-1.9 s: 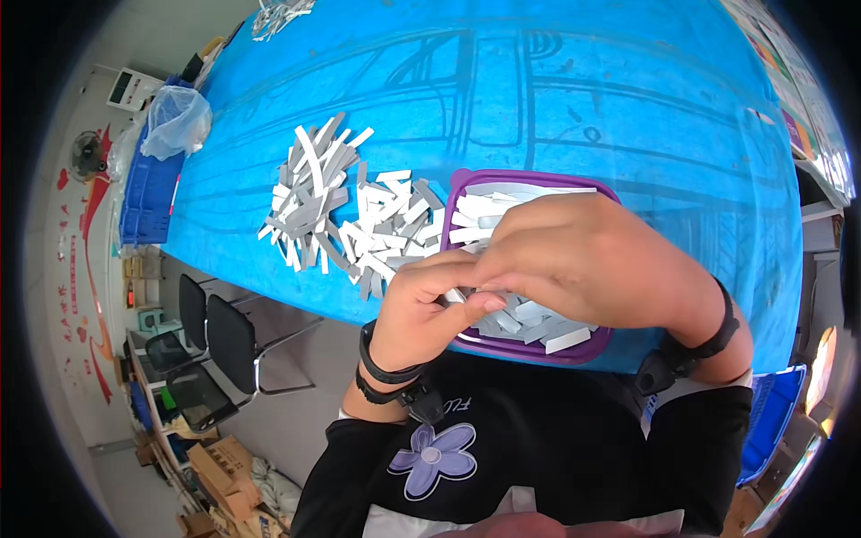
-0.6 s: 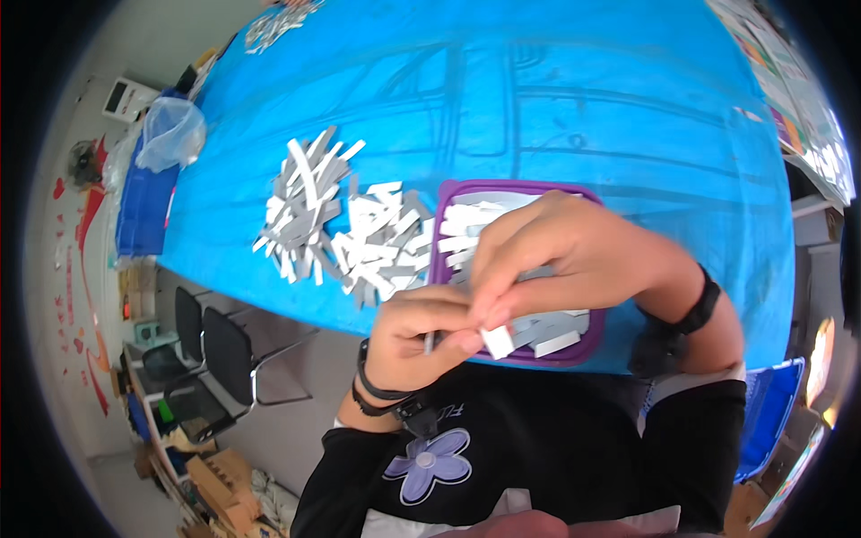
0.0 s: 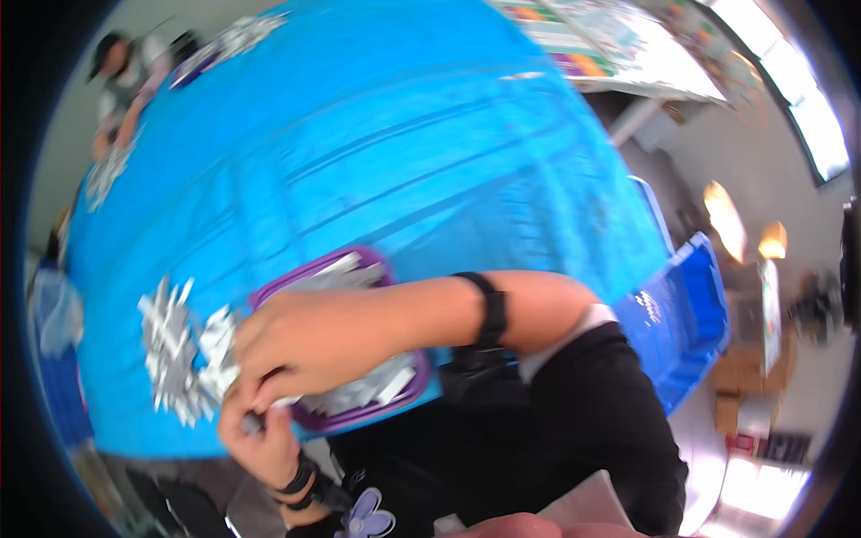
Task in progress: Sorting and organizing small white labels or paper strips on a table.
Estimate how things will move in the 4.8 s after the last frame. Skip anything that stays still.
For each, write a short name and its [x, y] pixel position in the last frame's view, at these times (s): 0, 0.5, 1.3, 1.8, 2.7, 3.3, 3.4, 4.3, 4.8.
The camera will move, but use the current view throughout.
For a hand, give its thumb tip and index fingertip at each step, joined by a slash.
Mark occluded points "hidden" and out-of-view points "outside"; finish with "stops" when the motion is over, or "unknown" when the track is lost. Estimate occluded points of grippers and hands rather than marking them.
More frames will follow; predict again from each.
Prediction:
small white paper strip: [282, 401] [261, 384] [276, 364] [251, 371] hidden hidden hidden hidden hidden
small bunch of grey-white strips: [252, 424] [263, 418] [263, 407] [241, 416] [273, 388] [279, 368] [280, 371] [277, 353] [310, 381]
left hand: [273, 401]/[254, 384] [280, 388]/[265, 383] [276, 374]/[267, 370] [246, 380]/[242, 381] [226, 365]/[243, 311] [293, 377]/[288, 363] [292, 378]/[285, 366] [276, 361]/[280, 332] [332, 374]/[313, 353]
right hand: [272, 409]/[264, 398] [274, 399]/[262, 371] [286, 385]/[280, 356] [312, 301]/[307, 289] [291, 391]/[285, 378] [281, 366]/[291, 354] [285, 363]/[297, 350] [361, 339]/[379, 332] [349, 396]/[327, 360]

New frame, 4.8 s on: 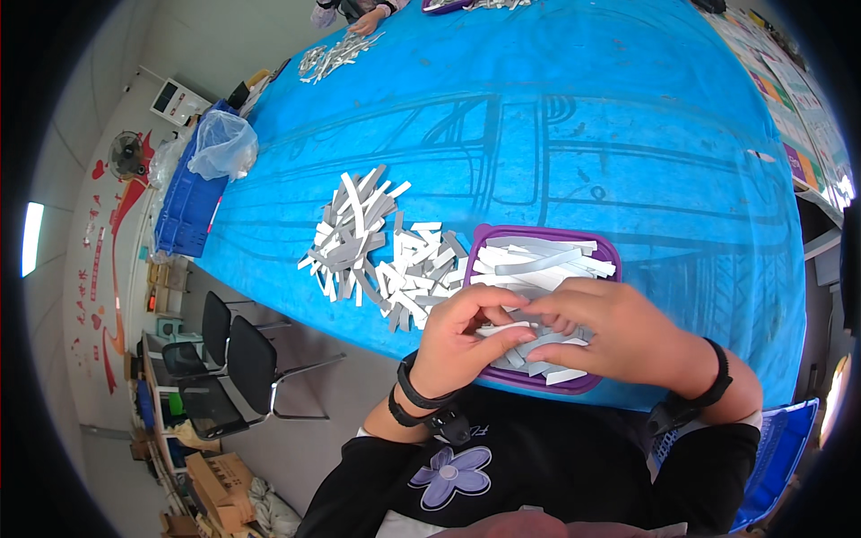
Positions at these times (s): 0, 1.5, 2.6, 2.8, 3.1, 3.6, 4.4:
small bunch of grey-white strips: [503, 327] [525, 320] [535, 309] hidden hidden hidden hidden
left hand: [526, 332]/[523, 304] [525, 337]/[535, 320] [515, 319]/[524, 300] [516, 320]/[524, 299] [520, 331]/[527, 312] [528, 356]/[527, 332] [496, 353]/[498, 331]
right hand: [537, 358]/[535, 317] [537, 333]/[534, 322] [559, 311]/[562, 305] [562, 315]/[567, 311] [569, 336]/[567, 323] [565, 363]/[559, 345] [568, 354]/[567, 331]

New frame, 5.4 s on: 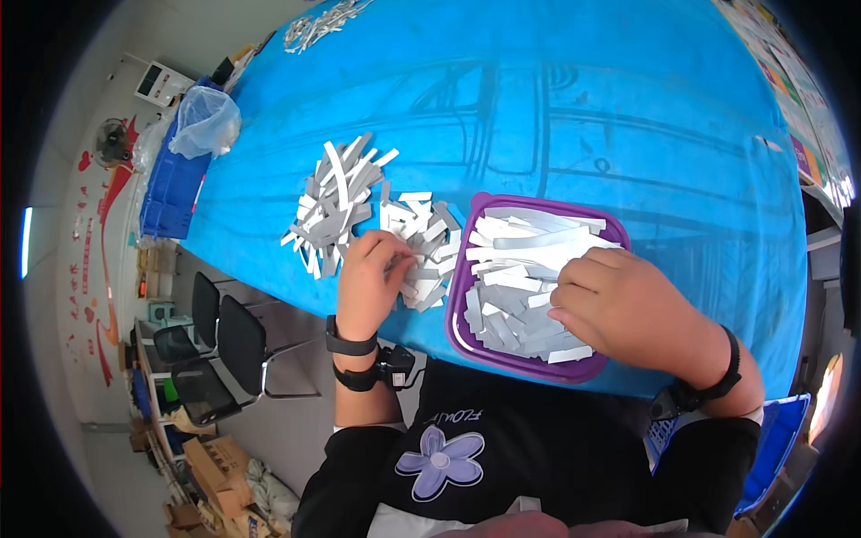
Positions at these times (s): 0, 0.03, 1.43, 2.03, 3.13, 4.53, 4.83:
small grey-white paper strip: [402, 260] [403, 258] hidden [537, 279] [522, 304] hidden hidden
small grey-white paper strip: hidden hidden hidden hidden hidden [406, 261] [390, 235]
left hand: [406, 259]/[404, 250] [405, 259]/[402, 251] [560, 245]/[564, 235] [507, 296]/[526, 269] [514, 311]/[505, 302] [408, 271]/[407, 255] [382, 243]/[379, 230]
right hand: [561, 315]/[572, 307] [561, 315]/[572, 307] [619, 246]/[618, 219] [576, 282]/[571, 277] [525, 327]/[520, 295] [598, 328]/[592, 317] [566, 318]/[550, 293]

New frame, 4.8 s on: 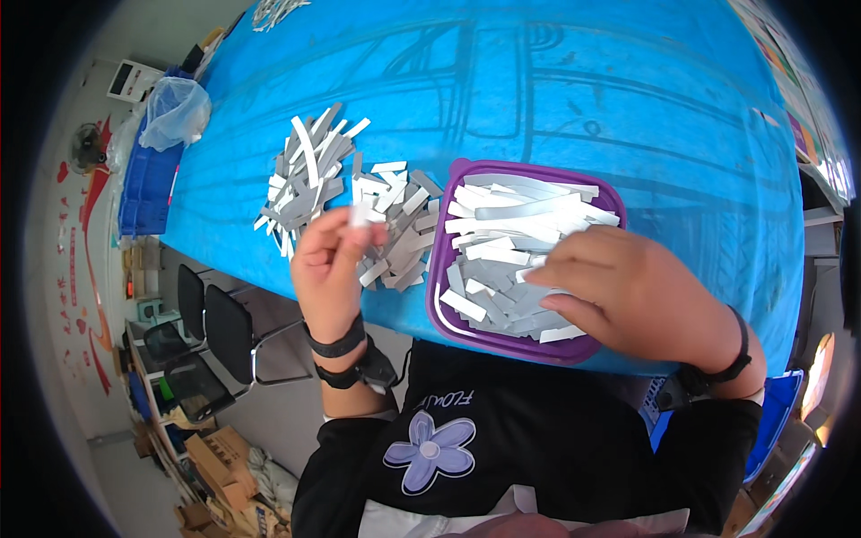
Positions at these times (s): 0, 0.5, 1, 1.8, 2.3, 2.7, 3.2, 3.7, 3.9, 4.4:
small grey-white paper strip: [361, 215] [504, 263] [473, 260] [500, 313] hidden hidden hidden hidden hidden hidden
small grey-white paper strip: hidden hidden hidden hidden hidden [334, 320] [421, 292] [502, 265] [496, 274] [469, 278]
left hand: [352, 225]/[348, 210] [487, 266]/[484, 246] [477, 256]/[497, 230] [501, 311]/[521, 298] [410, 269]/[452, 230] [337, 348]/[312, 236] [527, 319]/[537, 244] [500, 273]/[513, 245] [501, 280]/[507, 259] [485, 281]/[486, 269]
right hand: [559, 305]/[540, 277] [559, 265]/[555, 254] [582, 293]/[548, 288] [566, 310]/[538, 296] [528, 292]/[506, 268] [506, 305]/[462, 246] [514, 335]/[497, 308] [542, 272]/[526, 255] [534, 282]/[524, 268] [518, 290]/[520, 277]

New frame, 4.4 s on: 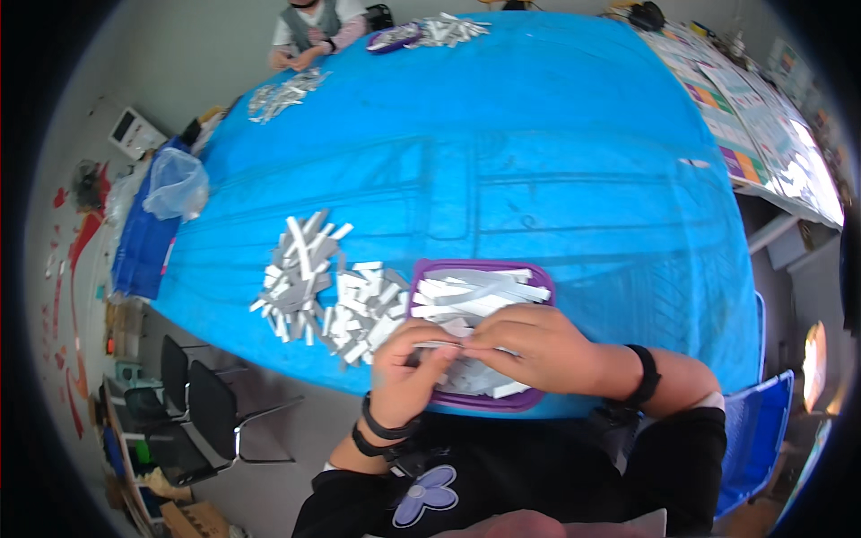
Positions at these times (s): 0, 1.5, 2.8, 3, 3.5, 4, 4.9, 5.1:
small grey-white paper strip: [439, 346] [465, 363] [451, 373] [453, 379] hidden hidden hidden hidden
small bunch of white strips: hidden hidden hidden hidden [387, 333] [386, 320] [462, 340] [461, 347]
left hand: [452, 348]/[452, 340] [464, 375]/[465, 354] [380, 353]/[466, 292] [404, 356]/[472, 300] [394, 349]/[386, 321] [378, 327]/[379, 312] [439, 346]/[454, 330] [443, 355]/[448, 331]
right hand: [476, 352]/[477, 342] [505, 363]/[508, 346] [488, 387]/[467, 361] [496, 388]/[471, 374] [494, 383]/[485, 353] [488, 373]/[471, 344] [507, 327]/[502, 312] [526, 306]/[518, 302]

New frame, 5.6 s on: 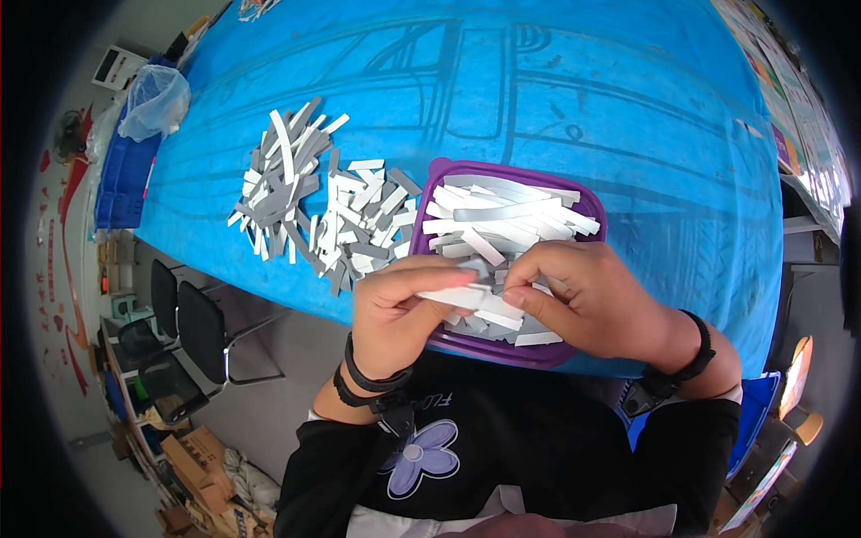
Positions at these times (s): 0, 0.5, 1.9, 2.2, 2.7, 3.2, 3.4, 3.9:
small grey-white paper strip: hidden hidden [484, 229] [481, 227] [488, 306] [485, 312] [490, 318] [495, 323]
left hand: [453, 297]/[466, 274] [452, 289]/[466, 252] [469, 273]/[455, 233] [474, 244]/[468, 222] [464, 299]/[472, 289] [468, 315]/[466, 308] [478, 323]/[475, 313] [483, 334]/[492, 304]
right hand: [511, 304]/[513, 287] [505, 294]/[503, 254] [562, 280]/[561, 242] [572, 265]/[570, 233] [508, 327]/[507, 304] [508, 321]/[502, 290] [510, 327]/[501, 311] [520, 326]/[509, 310]

